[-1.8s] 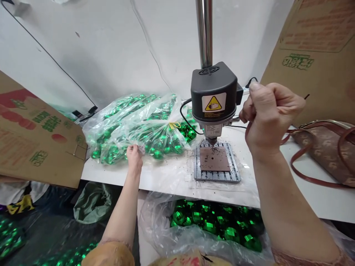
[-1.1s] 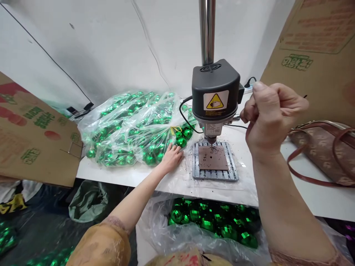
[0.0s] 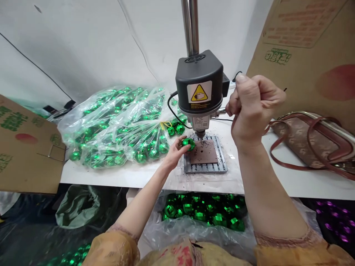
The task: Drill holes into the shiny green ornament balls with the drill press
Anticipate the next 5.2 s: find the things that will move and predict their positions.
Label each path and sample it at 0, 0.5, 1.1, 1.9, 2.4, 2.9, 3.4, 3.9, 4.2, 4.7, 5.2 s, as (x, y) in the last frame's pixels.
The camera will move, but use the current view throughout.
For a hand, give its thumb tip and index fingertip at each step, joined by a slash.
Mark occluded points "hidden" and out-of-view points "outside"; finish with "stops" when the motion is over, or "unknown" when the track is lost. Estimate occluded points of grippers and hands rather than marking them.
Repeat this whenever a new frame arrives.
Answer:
shiny green ornament ball: (189, 145) (197, 146) (202, 148) (203, 148) (203, 147) (202, 148) hidden hidden hidden hidden hidden
shiny green ornament ball: (180, 129) (180, 129) (180, 129) (180, 129) (180, 129) (180, 129) (180, 129) (180, 129) (182, 127) (193, 144) (201, 146)
left hand: (190, 144)/(187, 136) (201, 150)/(196, 140) (208, 152)/(202, 141) (208, 152)/(201, 143) (208, 152)/(201, 143) (207, 151)/(199, 143) (207, 227)/(217, 215) (180, 135)/(182, 133) (186, 130)/(185, 126) (194, 144)/(189, 138) (203, 151)/(197, 140)
right hand: (241, 73)/(244, 107) (245, 72)/(242, 108) (245, 74)/(240, 105) (239, 113)/(246, 133) (236, 122)/(244, 139) (235, 79)/(243, 106) (239, 66)/(250, 96) (237, 73)/(244, 103) (239, 72)/(244, 104) (241, 75)/(245, 106) (247, 75)/(245, 106)

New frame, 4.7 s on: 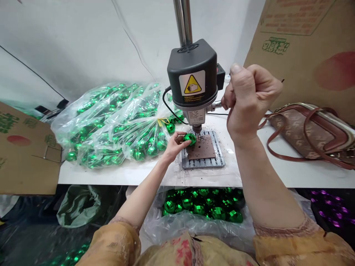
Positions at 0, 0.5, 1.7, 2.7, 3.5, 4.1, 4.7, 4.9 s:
shiny green ornament ball: (190, 140) (198, 142) (200, 142) (197, 144) hidden hidden hidden hidden
shiny green ornament ball: (171, 128) (171, 128) (171, 128) (171, 128) (171, 128) (170, 133) (190, 140) (194, 141)
left hand: (191, 140)/(185, 134) (200, 146)/(194, 135) (205, 148)/(197, 138) (203, 147)/(194, 140) (177, 141)/(180, 141) (175, 134)/(170, 129) (191, 140)/(186, 135) (197, 144)/(190, 135)
right hand: (234, 64)/(240, 97) (240, 62)/(240, 98) (232, 108)/(241, 128) (230, 64)/(239, 92) (229, 57)/(240, 92) (231, 56)/(239, 95) (235, 57)/(241, 94) (232, 58)/(241, 95)

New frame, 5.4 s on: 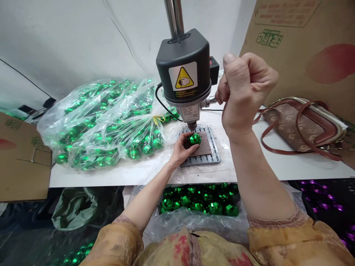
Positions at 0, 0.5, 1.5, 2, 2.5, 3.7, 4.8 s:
left hand: (199, 144)/(193, 134) (201, 144)/(193, 134) (201, 145)/(194, 135) (199, 143)/(190, 136) (207, 224)/(210, 210) (134, 135)/(135, 140) (85, 147)/(87, 152)
right hand: (228, 47)/(235, 89) (230, 61)/(235, 99) (226, 109)/(234, 127) (225, 64)/(234, 99) (227, 56)/(238, 88) (225, 71)/(229, 102) (225, 76)/(230, 103)

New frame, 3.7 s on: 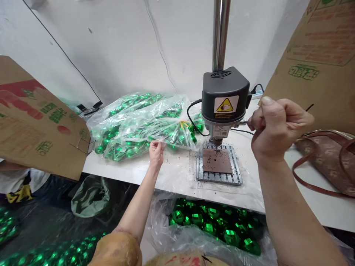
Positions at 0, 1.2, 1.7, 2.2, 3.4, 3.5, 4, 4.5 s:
clear plastic bag of green balls: (149, 129) (145, 133) (145, 131) (144, 129) (141, 130) stops
shiny green ornament ball: hidden hidden hidden hidden (185, 140) (185, 141) (193, 145) (203, 150)
left hand: (160, 140)/(160, 144) (122, 142)/(121, 147) unknown

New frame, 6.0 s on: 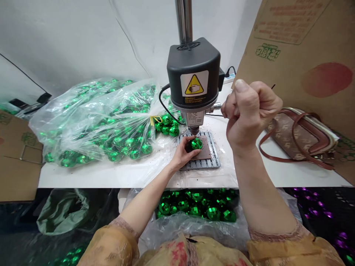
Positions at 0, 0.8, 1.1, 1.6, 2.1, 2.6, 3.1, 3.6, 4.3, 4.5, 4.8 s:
shiny green ornament ball: (196, 145) (196, 144) (196, 144) (196, 145) (189, 160) hidden hidden hidden hidden hidden hidden
shiny green ornament ball: (174, 132) (174, 132) (174, 132) (174, 132) (174, 132) (174, 132) (174, 130) (186, 144) (192, 145) (194, 145) (196, 144)
left hand: (201, 150)/(195, 138) (201, 150)/(195, 139) (201, 150)/(195, 139) (201, 150)/(195, 139) (197, 163)/(188, 154) (186, 189)/(189, 186) (178, 134)/(174, 125) (189, 147)/(186, 138) (197, 147)/(192, 139) (200, 148)/(196, 138) (202, 148)/(194, 139)
right hand: (241, 80)/(242, 114) (236, 106)/(244, 127) (233, 116)/(241, 132) (228, 126)/(236, 140) (236, 60)/(246, 89) (238, 66)/(243, 97) (236, 66)/(240, 101) (243, 62)/(241, 100) (248, 61)/(241, 100) (247, 61)/(242, 101) (241, 68)/(243, 104)

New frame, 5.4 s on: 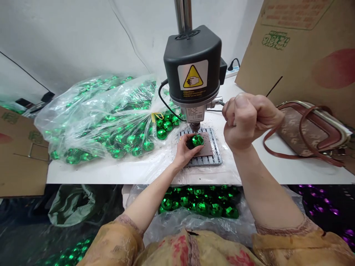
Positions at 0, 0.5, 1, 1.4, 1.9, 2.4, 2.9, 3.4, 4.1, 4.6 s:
shiny green ornament ball: (161, 134) (161, 134) (161, 134) (161, 134) (161, 133) (173, 138) (190, 139) (197, 142) stops
left hand: (203, 145)/(195, 135) (203, 146)/(195, 135) (202, 148)/(193, 139) (197, 224)/(194, 208) (164, 137)/(166, 130) (169, 130)/(177, 131) (194, 142)/(188, 132) (203, 147)/(196, 134) stops
right hand: (240, 100)/(246, 122) (232, 114)/(239, 131) (236, 65)/(247, 99) (239, 63)/(250, 96) (238, 63)/(243, 100) (240, 56)/(244, 99) (251, 54)/(245, 97) (244, 57)/(248, 97) (240, 101)/(246, 123) (233, 114)/(241, 133)

